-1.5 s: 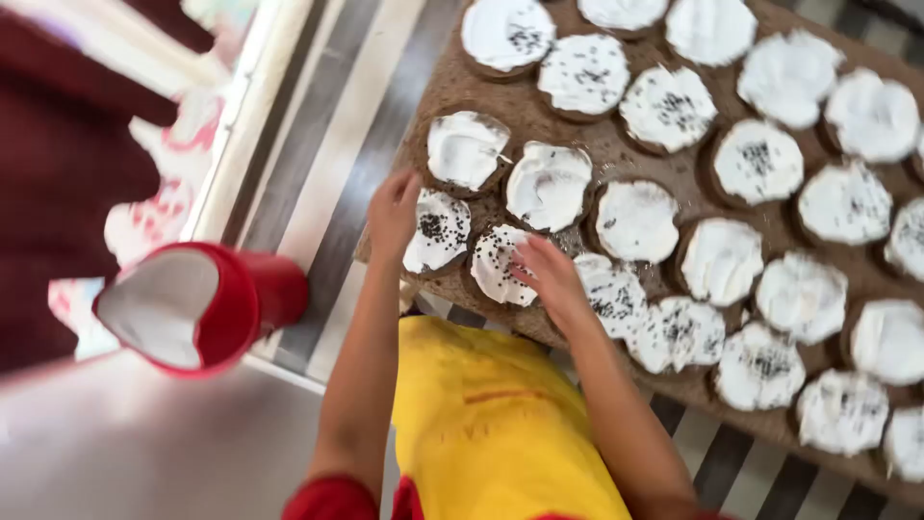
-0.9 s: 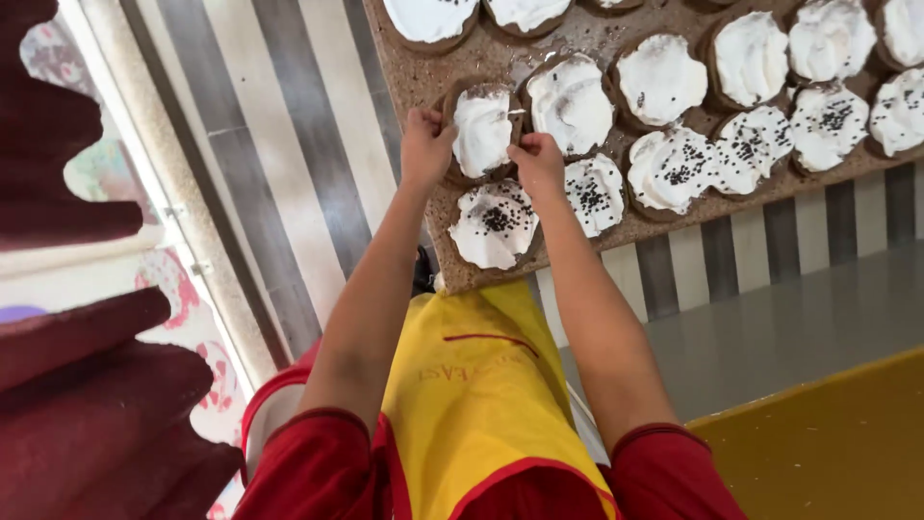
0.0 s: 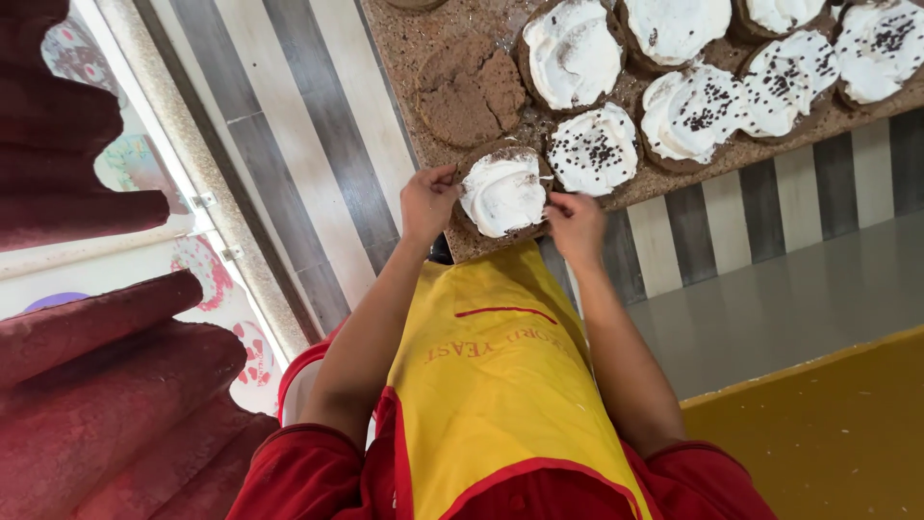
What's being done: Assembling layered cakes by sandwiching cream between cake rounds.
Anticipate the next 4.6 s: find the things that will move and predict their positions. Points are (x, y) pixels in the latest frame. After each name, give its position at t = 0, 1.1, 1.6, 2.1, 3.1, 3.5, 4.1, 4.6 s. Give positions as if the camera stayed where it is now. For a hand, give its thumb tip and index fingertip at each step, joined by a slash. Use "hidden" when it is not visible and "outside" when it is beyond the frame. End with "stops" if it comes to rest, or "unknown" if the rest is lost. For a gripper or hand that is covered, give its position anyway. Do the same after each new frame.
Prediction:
cracked plain chocolate cake round: (469, 91) (467, 108) (466, 105) (473, 79) (518, 161) stops
left hand: (456, 184)/(447, 165) (441, 110)/(432, 78) (446, 126)/(426, 85) (440, 85)/(432, 47) (505, 165)/(486, 125) (502, 155)/(486, 119) (545, 190)/(534, 131) (540, 159)/(527, 116)
right hand: (553, 205)/(555, 193) (502, 116)/(526, 92) (477, 88)/(479, 32) (493, 50)/(493, 21) (549, 156)/(560, 133) (546, 144)/(556, 114) (567, 151)/(571, 137) (560, 206)/(554, 198)

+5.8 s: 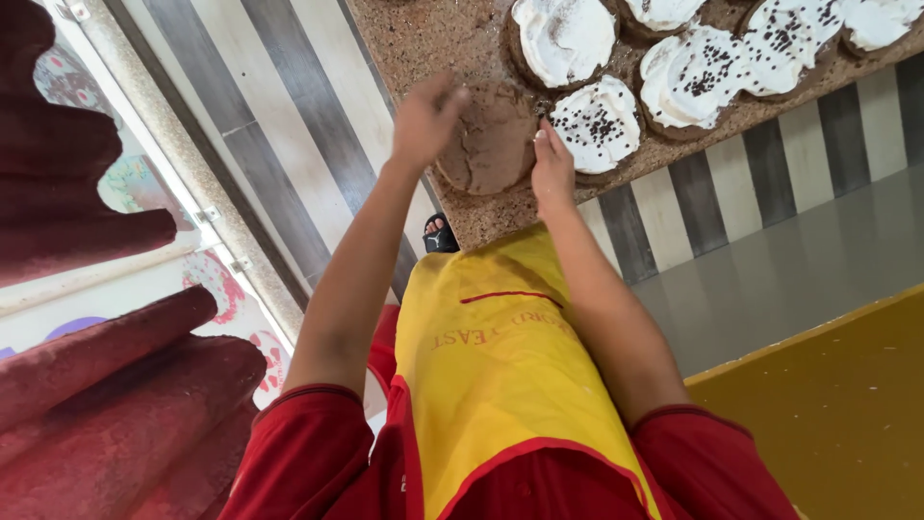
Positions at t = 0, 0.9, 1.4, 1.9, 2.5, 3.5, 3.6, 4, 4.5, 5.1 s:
cracked plain chocolate cake round: (487, 137) (391, 199) stops
cream-topped cake round: (563, 38) (563, 38) (593, 58) (608, 145) (602, 158) hidden hidden hidden hidden hidden
plain chocolate cake round: hidden hidden hidden (572, 47) (583, 58) (582, 105) (584, 110) (554, 75) (515, 90) (468, 108)
cream-topped cake round: (661, 10) (661, 10) (661, 10) (661, 10) (661, 10) (661, 10) (661, 10) (661, 10) (596, 72) (601, 45)
left hand: (470, 100)/(455, 70) (565, 64)/(542, 34) (533, 55)/(522, 40) (556, 151)/(552, 118) (569, 41)/outside (618, 138)/(629, 88) (620, 143)/(631, 93) (655, 70)/(643, 22) (549, 54)/(544, 33) (536, 21)/(535, 10)
right hand: (546, 134)/(548, 125) (639, 138)/(636, 132) (619, 71)/(624, 63) (645, 158)/(653, 139) (637, 205)/(637, 186) (604, 174)/(598, 156) (608, 176)/(606, 155) (562, 149)/(557, 133) (610, 98)/(609, 96) (611, 70)/(620, 51)

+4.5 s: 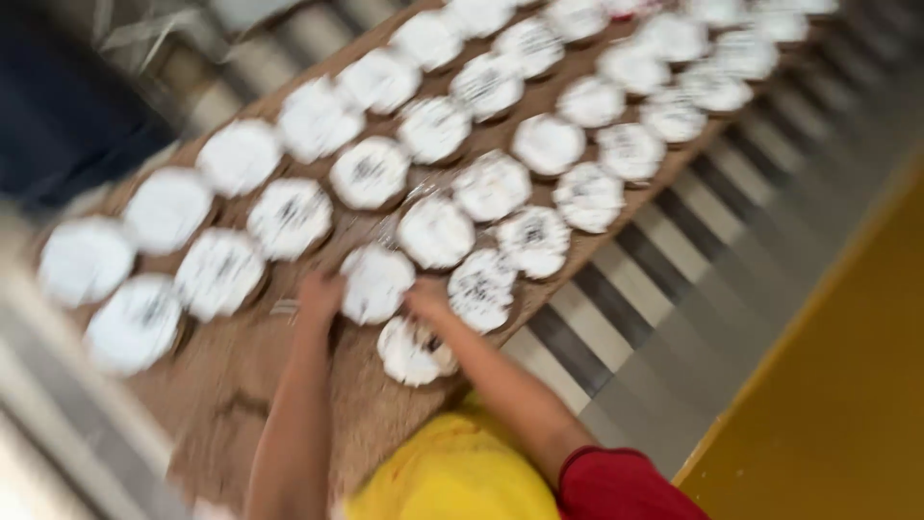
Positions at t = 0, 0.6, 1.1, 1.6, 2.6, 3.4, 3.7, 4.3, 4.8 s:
plain chocolate cake round: (306, 320) (262, 351) stops
cream-topped cake round: (375, 283) (341, 281) (375, 335) (348, 344) (348, 344) (348, 344) hidden hidden hidden
cream-smeared chocolate cake round: hidden hidden (358, 269) (368, 269) (377, 312) (379, 295) (373, 319) (359, 315) (349, 327)
left hand: (341, 276)/(336, 262) (324, 258)/(323, 250) (381, 327)/(375, 310) (352, 262)/(322, 235) (382, 357)/(381, 326) (361, 284)/(361, 280) (350, 312)/(335, 303) (403, 338)/(398, 313) (388, 321)/(368, 295)
right hand: (403, 292)/(403, 290) (390, 276)/(395, 261) (455, 329)/(460, 317) (464, 353)/(461, 343) (428, 317)/(411, 287) (427, 294)/(418, 280) (414, 311)/(420, 300) (356, 279)/(362, 284) (420, 341)/(417, 335)

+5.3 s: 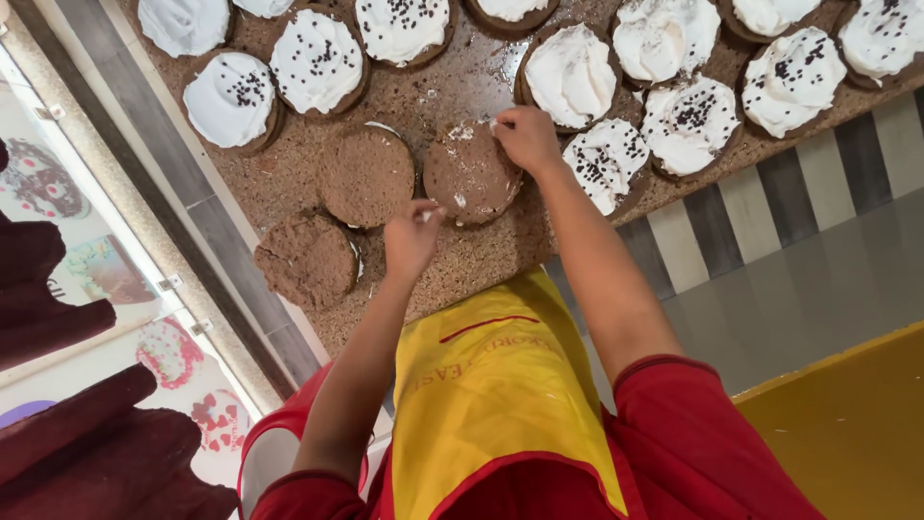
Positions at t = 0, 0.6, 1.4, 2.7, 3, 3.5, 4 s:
cream-smeared chocolate cake round: (472, 170) (481, 154) (521, 194) stops
cream-topped cake round: (569, 75) (569, 75) (569, 75) (583, 191) (577, 191) hidden hidden
plain chocolate cake round: hidden hidden hidden (551, 95) (551, 97) (562, 163) (568, 164)
left hand: (443, 211)/(432, 208) (468, 217)/(470, 198) (547, 170)/(528, 160) (551, 176)/(539, 157) (526, 99)/(500, 66) (561, 219)/(572, 190) (605, 192)/(613, 144)
right hand: (495, 129)/(496, 123) (528, 126)/(528, 120) (667, 208)/(675, 198) (627, 208)/(639, 197) (620, 221)/(623, 206) (590, 206)/(589, 187) (604, 204)/(591, 205)

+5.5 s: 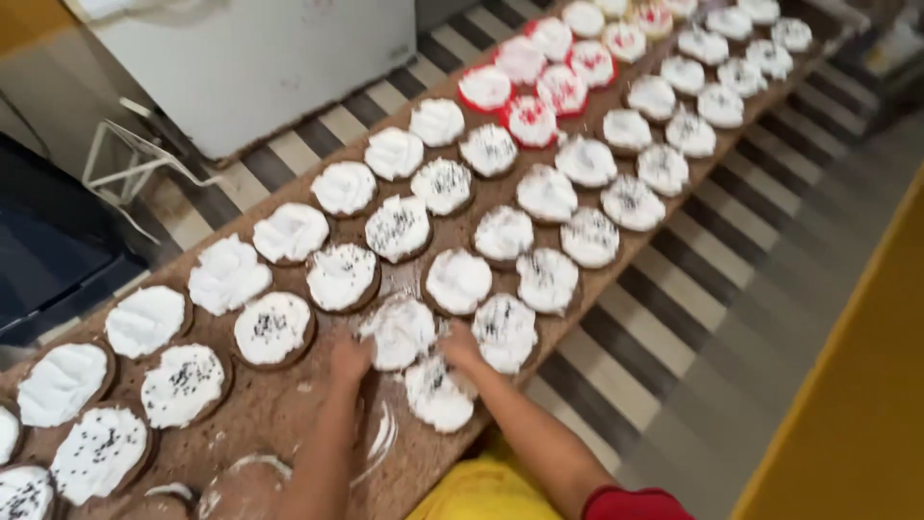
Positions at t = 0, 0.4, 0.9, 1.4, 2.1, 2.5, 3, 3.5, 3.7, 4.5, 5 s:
cream-topped cake round: (399, 331) (376, 338) (419, 393) (422, 381) hidden hidden hidden hidden hidden hidden hidden
plain chocolate cake round: hidden hidden (362, 335) (369, 323) (383, 360) (391, 369) (317, 416) stops
cream-topped cake round: (458, 280) (458, 280) (458, 280) (458, 280) (458, 280) (458, 280) (397, 318) (422, 369) (434, 370) (429, 359) hidden
plain chocolate cake round: hidden hidden hidden hidden hidden hidden hidden (379, 323) (379, 323) (401, 308) (403, 349)
left hand: (371, 337)/(358, 341) (346, 341)/(339, 329) (386, 401)/(375, 390) (361, 325)/(318, 306) (420, 396)/(411, 362) (432, 376)/(421, 341) (376, 329)/(368, 329) (390, 389)/(381, 381) (405, 394)/(391, 386) (399, 342)/(399, 322) (437, 387)/(425, 363)
right hand: (441, 341)/(443, 329) (407, 338)/(410, 327) (454, 390)/(457, 372) (467, 401)/(465, 382) (435, 397)/(428, 378) (443, 397)/(441, 374) (430, 322)/(429, 316) (458, 368)/(456, 346) (472, 369)/(472, 354) (467, 386)/(460, 370) (453, 380)/(444, 365)

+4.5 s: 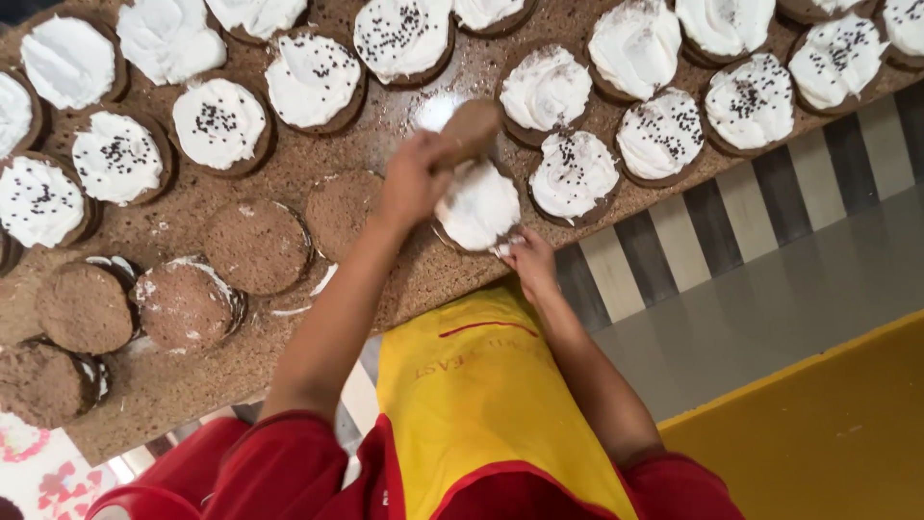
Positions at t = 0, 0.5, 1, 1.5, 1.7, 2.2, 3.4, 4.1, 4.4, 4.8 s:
plain chocolate cake round: (465, 134) (449, 188) (409, 185) (356, 204) stops
cream-topped cake round: (544, 90) (544, 90) (544, 90) (466, 139) (456, 138) (479, 158) hidden hidden hidden hidden
plain chocolate cake round: hidden hidden hidden hidden hidden (454, 111) (470, 163) (490, 164) (427, 168) (374, 205)
cream-topped cake round: (635, 48) (635, 48) (635, 48) (635, 48) (635, 48) (635, 48) (635, 48) (635, 48) (635, 48) (494, 66)
left hand: (450, 174)/(458, 149) (473, 242)/(471, 209) (493, 193)/(483, 147) (431, 136)/(423, 132) (428, 139)/(414, 126) (432, 144)/(437, 132) (479, 207)/(490, 193) (525, 205)/(524, 155) (498, 124)/(475, 99) (437, 111)/(443, 111)
right hand: (511, 245)/(512, 225) (499, 234)/(495, 214) (475, 243)/(468, 237) (495, 152)/(502, 149) (488, 148)/(499, 138) (524, 159)/(520, 150) (522, 221)/(517, 199) (524, 224)/(523, 202) (560, 166)/(553, 152) (506, 133)/(512, 125)

